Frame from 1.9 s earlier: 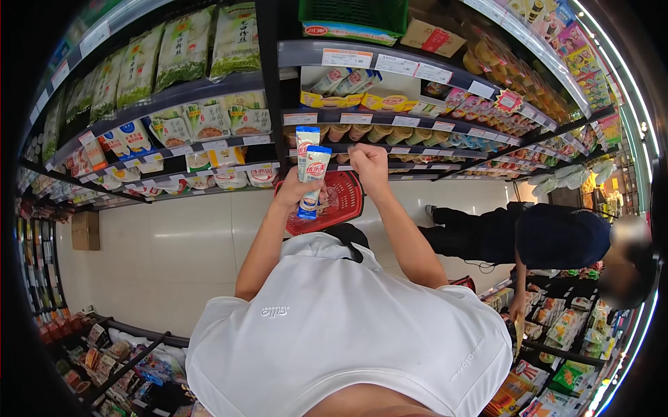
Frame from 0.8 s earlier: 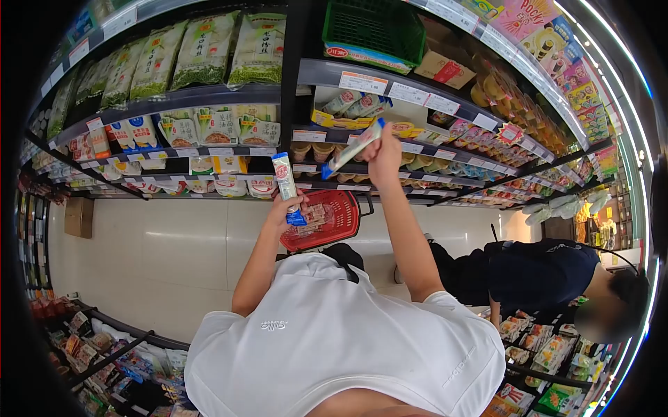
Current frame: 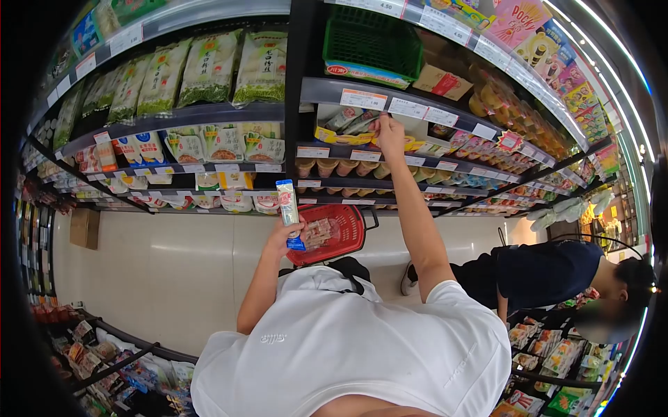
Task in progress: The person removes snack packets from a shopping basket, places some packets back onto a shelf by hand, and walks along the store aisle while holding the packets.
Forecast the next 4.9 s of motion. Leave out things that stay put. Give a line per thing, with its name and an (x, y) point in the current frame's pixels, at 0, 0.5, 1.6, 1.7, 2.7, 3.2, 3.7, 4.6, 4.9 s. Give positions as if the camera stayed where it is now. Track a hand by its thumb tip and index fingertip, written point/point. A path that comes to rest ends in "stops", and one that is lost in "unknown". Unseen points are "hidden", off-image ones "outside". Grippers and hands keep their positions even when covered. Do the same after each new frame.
blue and white stick packet: (290, 214) (293, 212) (328, 196) (327, 190) (343, 207) (363, 213) (360, 216) (341, 222) (333, 217)
blue and white stick packet: (290, 214) (293, 212) (328, 196) (327, 190) (343, 207) (363, 213) (360, 216) (341, 222) (333, 217)
left hand: (302, 225)/(302, 220) (304, 223)/(305, 219) (334, 201)/(333, 209) (335, 197)/(334, 206) (352, 209)/(354, 220) (372, 215)/(370, 225) (369, 221)/(367, 230) (348, 225)/(349, 234) (341, 220)/(341, 229)
right hand: (385, 112)/(378, 127) (368, 123)/(379, 127) (301, 264)/(307, 265) (299, 271)/(302, 267) (335, 307)/(326, 308) (351, 308)/(347, 308) (342, 311)/(341, 309) (325, 314)/(325, 311) (313, 309)/(312, 306)

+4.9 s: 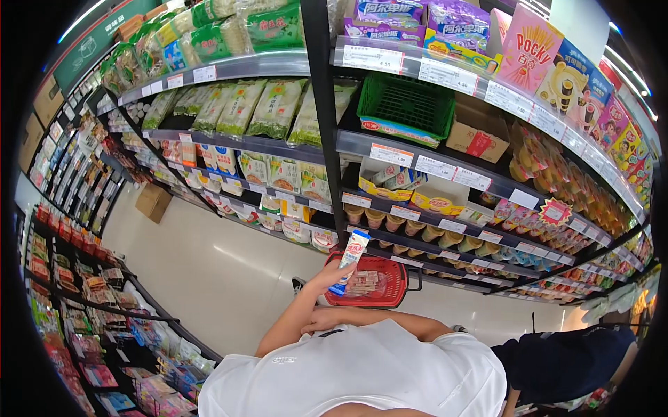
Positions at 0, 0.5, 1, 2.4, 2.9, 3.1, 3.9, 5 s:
blue and white stick packet: (350, 260) (333, 237) (357, 238) (394, 218) (394, 219) stops
blue and white stick packet: (350, 260) (333, 237) (354, 239) (347, 222) (350, 223) (356, 228) (340, 235) (277, 321)
left hand: (355, 264)/(354, 273) (338, 241)/(340, 251) (365, 246)/(360, 253) (362, 226)/(362, 229) (368, 230)/(365, 231) (378, 238)/(370, 230) (362, 244)/(353, 228) (308, 346)/(310, 337)
right hand: (303, 332)/(306, 332) (338, 265)/(341, 267) (378, 219)/(375, 227) (421, 208)/(412, 220) (412, 212)/(404, 215) (409, 213)/(403, 220) stops

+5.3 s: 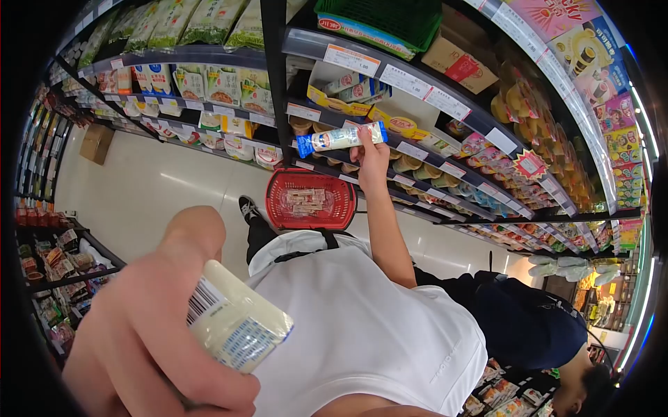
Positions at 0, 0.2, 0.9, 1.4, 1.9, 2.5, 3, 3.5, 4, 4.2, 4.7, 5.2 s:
blue and white stick packet: (341, 139) (342, 140) (341, 138) (352, 106) (342, 80) (345, 83) hidden hidden hidden hidden hidden hidden
blue and white stick packet: (224, 323) (228, 311) (233, 335) (162, 261) (275, 172) (272, 166) (281, 151) (313, 169) (317, 200) (328, 200) (328, 198) (316, 179)
left hand: outside outside outside (246, 264)/(226, 256) (291, 186)/(286, 183) (279, 180)/(275, 179) (291, 162)/(290, 162) (323, 180)/(320, 183) (322, 215)/(323, 219) (318, 213)/(323, 225) (319, 208)/(325, 221) (301, 198)/(303, 205)
right hand: (363, 129)/(356, 136) (365, 131)/(358, 137) (364, 128)/(356, 134) (375, 107)/(364, 113) (348, 80)/(343, 85) (343, 67)/(342, 66) (327, 133)/(323, 137) (330, 157)/(327, 166) (322, 180)/(307, 186) (341, 172)/(318, 177) (325, 192)/(317, 190) (324, 166)/(307, 168)

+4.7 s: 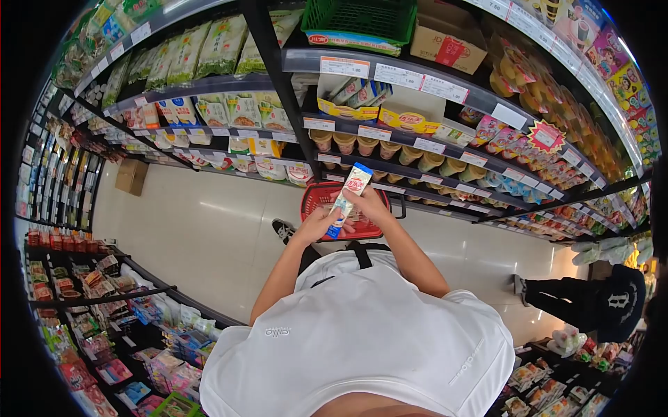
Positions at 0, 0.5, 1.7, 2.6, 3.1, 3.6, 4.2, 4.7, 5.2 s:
blue and white stick packet: (348, 199) (334, 183) (354, 172) (345, 167) (344, 167) (340, 169) (340, 169) (331, 168) (328, 170)
left hand: (340, 209)/(348, 222) (322, 201)/(326, 208) (335, 189)/(333, 202) (328, 180)/(333, 195) (325, 180)/(332, 195) (323, 180)/(323, 192) (326, 184)/(322, 192) (321, 182)/(321, 190) (320, 183)/(320, 189)
right hand: (343, 193)/(337, 193) (339, 169)/(324, 173) (347, 173)/(336, 172) (339, 171)/(331, 173) (336, 173)/(327, 176) (339, 168)/(326, 167) (349, 160)/(335, 160) (334, 173)/(326, 179) (327, 176)/(322, 179)

